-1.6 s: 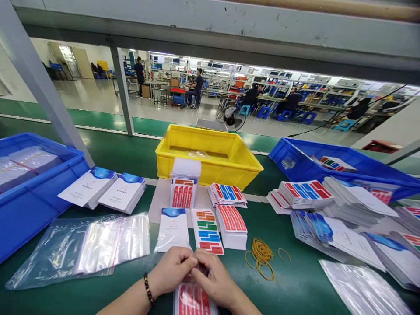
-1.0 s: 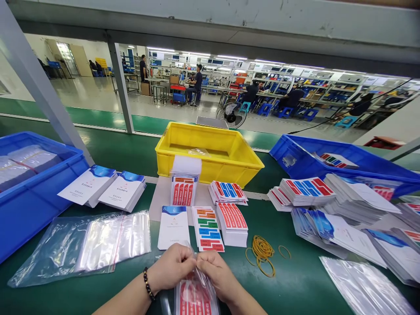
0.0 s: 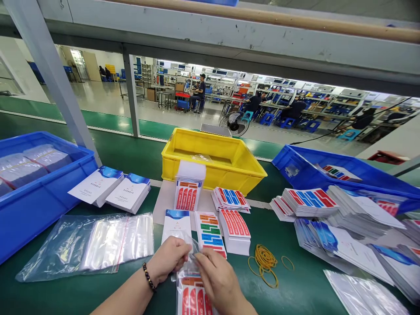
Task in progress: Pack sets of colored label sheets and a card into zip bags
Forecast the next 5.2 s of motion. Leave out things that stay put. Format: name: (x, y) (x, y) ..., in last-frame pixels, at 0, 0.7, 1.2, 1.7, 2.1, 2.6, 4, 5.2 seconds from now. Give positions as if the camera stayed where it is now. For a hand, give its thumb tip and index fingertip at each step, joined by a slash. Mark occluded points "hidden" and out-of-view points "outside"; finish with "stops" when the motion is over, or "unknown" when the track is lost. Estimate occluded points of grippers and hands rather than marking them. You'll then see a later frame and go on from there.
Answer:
clear zip bag: (189, 264) (205, 297) (218, 291) stops
white and blue card: (177, 225) (176, 231) (187, 239) (207, 278) (207, 274) (204, 271) hidden hidden
multicolored label sheet: (210, 233) (210, 233) (210, 233) (211, 231) (214, 224) (278, 212) (202, 266) (198, 228)
red label sheet: (235, 223) (235, 223) (235, 223) (235, 223) (235, 223) (235, 223) (236, 219) (197, 256)
left hand: (191, 243)/(186, 257) (199, 293)/(203, 305) (188, 240)/(205, 263) (198, 285)/(206, 283) (202, 264)/(207, 273) (201, 254)/(203, 259) (200, 243)/(202, 251) (199, 242)/(205, 245)
right hand: (202, 266)/(195, 257) (195, 251)/(186, 244) (214, 241)/(202, 236) (221, 259)/(211, 243) (236, 234)/(230, 235) (312, 237)/(312, 240) (236, 235)/(231, 229) (200, 280)/(194, 276)

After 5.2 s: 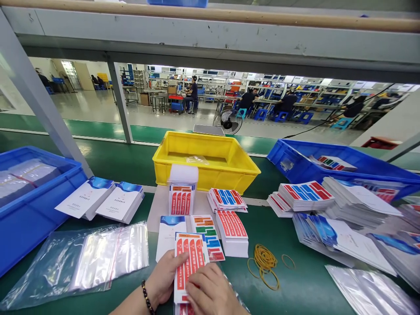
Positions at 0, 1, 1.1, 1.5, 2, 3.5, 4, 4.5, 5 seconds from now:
clear zip bag: (239, 301) (199, 304) (199, 303) (194, 300) (198, 298) (197, 310) stops
red label sheet: (190, 266) (210, 247) (210, 249) (192, 301) (197, 304) outside stops
left hand: (191, 250)/(199, 253) (197, 276)/(200, 283) (196, 272)/(197, 279) (195, 261)/(193, 268) (198, 266)/(193, 264) unknown
right hand: (194, 293)/(187, 289) (222, 239)/(219, 230) (221, 241)/(218, 232) (204, 262)/(202, 271) (205, 274)/(197, 258) (204, 264)/(201, 269) (204, 265)/(202, 274) (206, 265)/(204, 275) (200, 269)/(197, 280)

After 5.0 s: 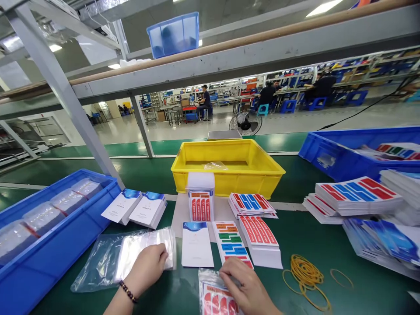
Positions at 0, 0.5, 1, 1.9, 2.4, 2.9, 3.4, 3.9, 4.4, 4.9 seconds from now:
clear zip bag: (150, 249) (197, 267) (199, 264) (212, 288) (213, 300) (233, 293) stops
white and blue card: (197, 244) (197, 244) (197, 244) (197, 244) (195, 243) (211, 273) (219, 295) (212, 281) (214, 285) hidden
multicolored label sheet: (232, 242) (232, 242) (232, 242) (232, 242) (232, 242) (232, 242) (227, 242) (223, 243) (294, 221) (208, 270)
left hand: (165, 251)/(165, 263) (219, 257)/(217, 272) (218, 270)/(212, 282) (206, 281)/(210, 291) (215, 313)/outside (202, 255)/(213, 269) (208, 286)/(219, 304) (205, 253)/(216, 263) (209, 259)/(216, 267) (201, 243)/(217, 254)
right hand: (222, 272)/(220, 282) (223, 273)/(210, 255) (223, 270)/(229, 285) (225, 280)/(233, 296) (197, 265)/(194, 258) (221, 275)/(211, 272) (242, 265)/(226, 251) (240, 265)/(225, 253) (336, 240)/(348, 234) (206, 293)/(202, 288)

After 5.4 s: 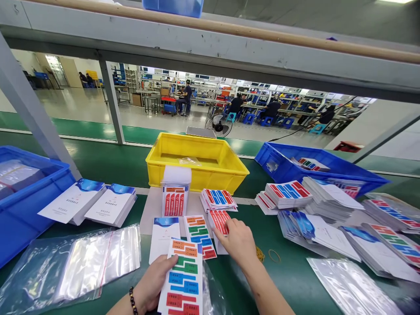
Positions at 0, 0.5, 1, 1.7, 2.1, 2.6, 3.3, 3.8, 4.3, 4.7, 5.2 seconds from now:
clear zip bag: (214, 293) (214, 293) (214, 293) (214, 293) (190, 301) (182, 297) (184, 300) stops
multicolored label sheet: (183, 279) (183, 279) (171, 278) hidden hidden hidden hidden hidden hidden hidden hidden
red label sheet: (220, 220) (221, 220) (182, 259) (191, 260) (196, 244) (179, 303) (183, 307) (185, 313) stops
clear zip bag: hidden hidden hidden hidden hidden hidden hidden hidden hidden (109, 256) (166, 278)
left hand: (183, 253)/(186, 257) (184, 254)/(186, 258) (170, 241)/(182, 247) (186, 271)/(189, 267) (187, 276)/(190, 287) (183, 259)/(182, 268) (184, 264)/(178, 270) (187, 274)/(182, 280) (156, 248)/(156, 259) (120, 260)/(118, 269) (184, 267)/(180, 280)
right hand: (217, 225)/(226, 228) (225, 227)/(224, 231) (183, 284)/(176, 277) (202, 241)/(199, 237) (208, 232)/(207, 226) (192, 256)/(190, 260) (191, 268)/(195, 271) (188, 274)/(190, 279) (194, 256)/(193, 260) (196, 254)/(194, 264) (186, 267)/(177, 253)

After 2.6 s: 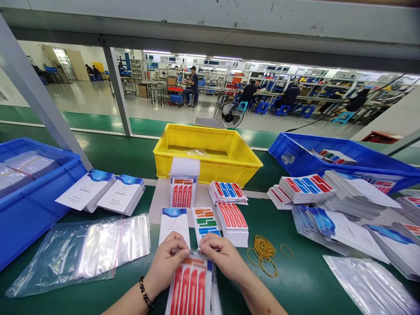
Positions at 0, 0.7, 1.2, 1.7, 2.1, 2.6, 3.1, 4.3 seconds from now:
red label sheet: (188, 290) (192, 294) (194, 300) (196, 300) (196, 300) (196, 300) (196, 300) hidden
clear zip bag: hidden hidden hidden hidden (120, 242) (174, 264) (190, 271) (197, 282)
left hand: (191, 249)/(190, 257) (192, 254)/(186, 259) (195, 263)/(191, 269) (164, 237)/(164, 248) (130, 246)/(129, 254) (192, 256)/(189, 268) (194, 249)/(190, 260) (182, 270)/(187, 277)
right hand: (200, 247)/(199, 250) (199, 258)/(203, 261) (196, 263)/(199, 268) (203, 247)/(201, 251) (204, 245)/(203, 255) (194, 256)/(185, 243) (194, 254)/(192, 262) (199, 254)/(202, 266)

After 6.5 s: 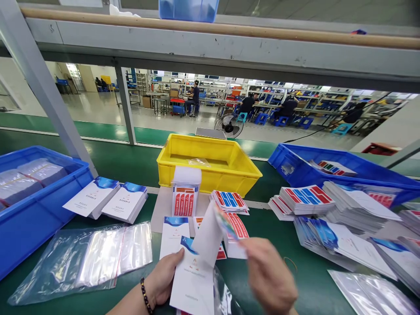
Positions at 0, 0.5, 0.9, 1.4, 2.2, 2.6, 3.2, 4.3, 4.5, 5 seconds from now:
clear zip bag: (224, 295) (224, 295) (224, 295) (224, 295) (224, 295) (224, 295) (203, 296) (199, 291) stops
multicolored label sheet: (219, 227) (190, 269) (192, 275) (192, 274) (191, 237) hidden hidden hidden hidden hidden
red label sheet: (238, 227) (238, 227) (231, 223) (232, 222) (192, 263) (201, 264) (206, 252) (196, 303) stops
left hand: (188, 249)/(199, 257) (187, 245)/(195, 254) (191, 249)/(194, 257) (189, 247)/(194, 257) (194, 256)/(198, 259) (198, 267)/(200, 268) (196, 273)/(195, 280) (198, 265)/(190, 270) (195, 260)/(186, 268) (193, 256)/(185, 269)
right hand: (248, 255)/(239, 248) (198, 289)/(195, 285) (228, 227)/(235, 233) (237, 230)/(233, 231) (192, 284)/(190, 285) (214, 245)/(210, 241) (216, 239)/(215, 236) (203, 269)/(206, 274) (205, 269)/(208, 274) (203, 264)/(211, 272)

